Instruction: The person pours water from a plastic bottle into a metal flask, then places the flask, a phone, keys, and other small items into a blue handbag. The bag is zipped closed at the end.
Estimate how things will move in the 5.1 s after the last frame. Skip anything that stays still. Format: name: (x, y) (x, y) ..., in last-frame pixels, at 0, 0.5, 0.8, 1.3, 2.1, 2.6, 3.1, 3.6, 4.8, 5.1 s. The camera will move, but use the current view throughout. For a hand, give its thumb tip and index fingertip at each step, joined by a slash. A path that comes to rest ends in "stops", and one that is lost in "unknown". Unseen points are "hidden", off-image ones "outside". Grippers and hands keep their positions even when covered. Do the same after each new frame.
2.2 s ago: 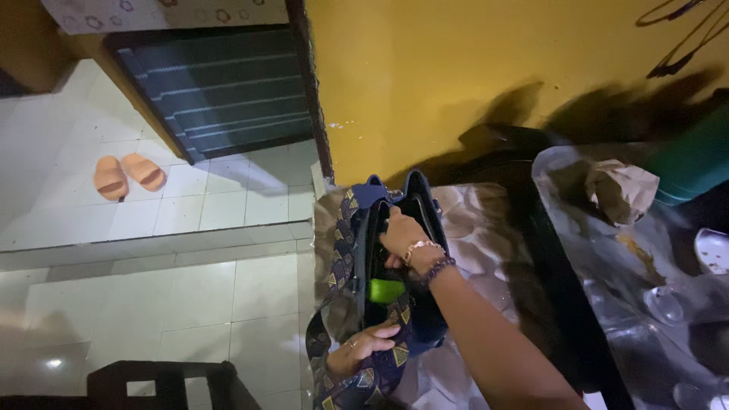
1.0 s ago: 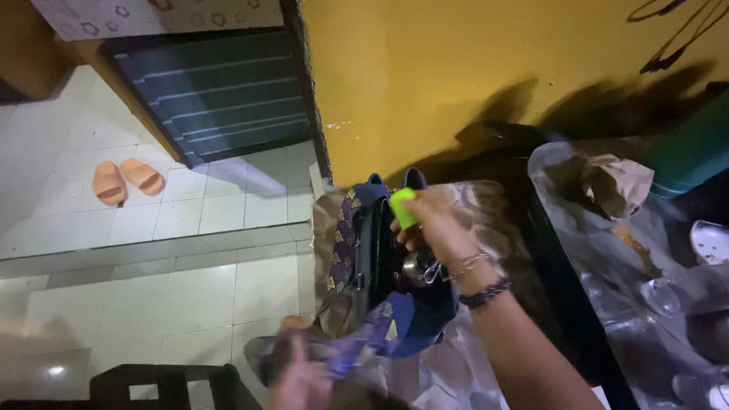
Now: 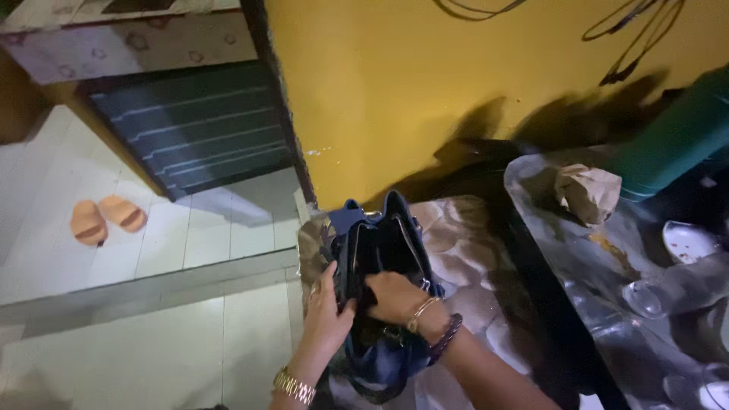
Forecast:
metal flask: (410, 296) (410, 296) (410, 296) (410, 296) (410, 296) (410, 296) (410, 296) (404, 282) hidden hidden
left hand: (353, 300)/(331, 260) (368, 258)/(364, 230) (370, 233)/(369, 206) (364, 218)/(361, 215) (386, 225)/(385, 214) (377, 194)/(369, 199) (380, 192)/(371, 197) (384, 188)/(377, 194) (385, 189)/(377, 197) (380, 192)/(376, 191)
right hand: (375, 307)/(371, 290) (387, 234)/(377, 211) (386, 219)/(383, 211) (393, 230)/(393, 223) (398, 218)/(402, 210) (384, 222)/(391, 206) (393, 213)/(392, 206) (406, 271)/(402, 263) (391, 208)/(393, 198) (391, 210)/(388, 204)

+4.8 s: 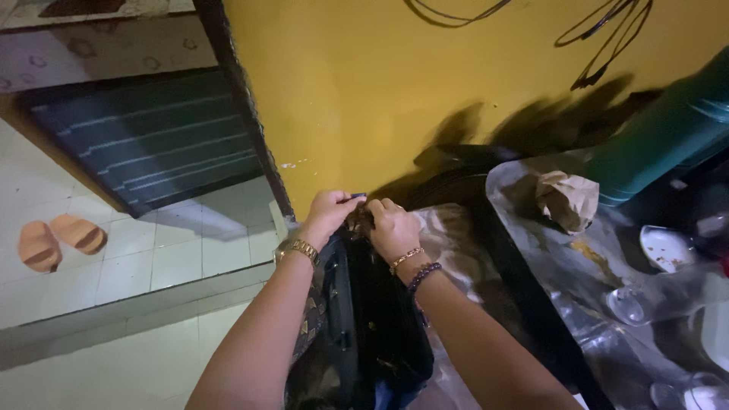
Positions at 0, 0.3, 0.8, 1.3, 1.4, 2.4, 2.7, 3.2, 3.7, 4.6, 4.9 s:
blue handbag: (370, 310) (372, 313) (356, 312) (358, 335) (356, 343) (336, 324) (339, 337) (348, 326) (349, 332) (350, 322) (346, 320)
left hand: (362, 199)/(354, 208) (357, 203)/(353, 202) (332, 290)/(306, 271) (342, 378)/(324, 352) (340, 385)/(321, 359) (329, 382)/(321, 348) (334, 336)/(310, 307) (332, 316)/(312, 300) (321, 259)/(319, 243) (353, 209)/(347, 207) (349, 207)/(349, 204)
right hand: (369, 221)/(371, 210) (369, 223)/(365, 216) (346, 263)/(339, 256) (315, 335)/(301, 325) (321, 336)/(307, 324) (348, 366)/(343, 343) (386, 326)/(382, 310) (371, 308)/(375, 282) (349, 231)/(345, 222) (354, 238)/(356, 227) (347, 236)/(346, 221)

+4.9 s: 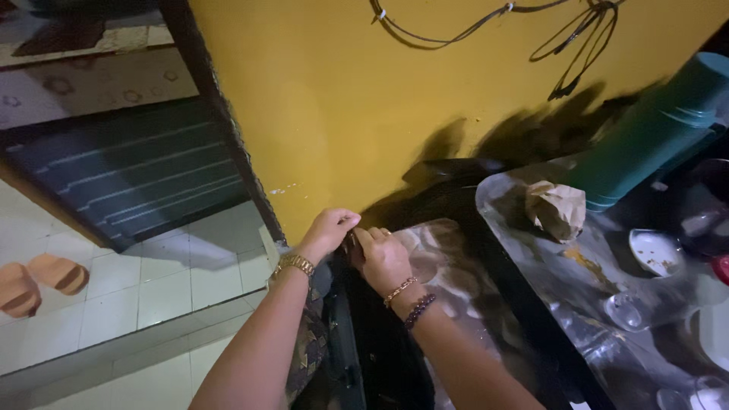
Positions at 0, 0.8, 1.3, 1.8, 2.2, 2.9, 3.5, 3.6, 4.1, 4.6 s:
blue handbag: (364, 333) (372, 329) (371, 336) (368, 337) (369, 335) (371, 336) (371, 335) (372, 335) (379, 334) (367, 335)
left hand: (357, 220)/(356, 218) (349, 221)/(354, 218) (353, 220)/(351, 215) (355, 222)/(350, 216) (359, 233)/(351, 220) (358, 229)/(350, 222) (358, 233)/(349, 229) (360, 240)/(348, 232) (360, 274)/(327, 239) (348, 260)/(333, 238)
right hand: (360, 249)/(358, 234) (362, 237)/(359, 235) (371, 261)/(369, 261) (368, 258)/(367, 256) (366, 248)/(367, 248) (377, 268)/(373, 265) (375, 266)/(373, 263) (377, 264)/(373, 261) (387, 264)/(382, 260) (368, 267)/(362, 262)

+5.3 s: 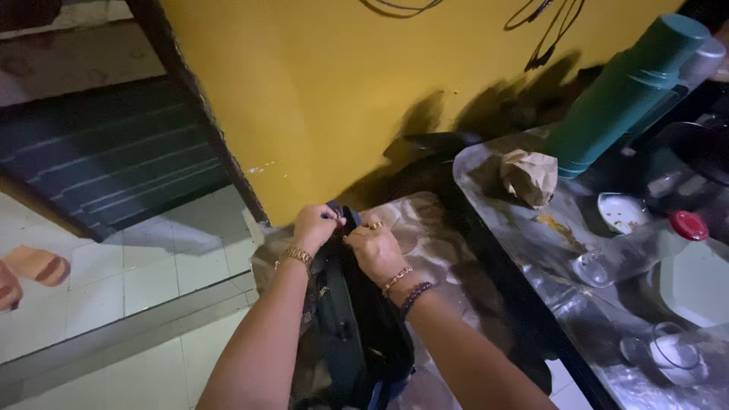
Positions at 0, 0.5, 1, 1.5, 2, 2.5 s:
blue handbag: (355, 310) (356, 313) (358, 305) (355, 296) (367, 309) (370, 304)
left hand: (344, 221)/(334, 221) (335, 214)/(330, 220) (336, 221)/(331, 211) (337, 289)/(297, 246) (331, 303)/(297, 275) (351, 322)/(309, 298)
right hand: (356, 246)/(348, 243) (355, 254)/(349, 251) (332, 197)/(331, 193) (388, 280)/(396, 235) (410, 285)/(421, 245) (404, 319)/(423, 274)

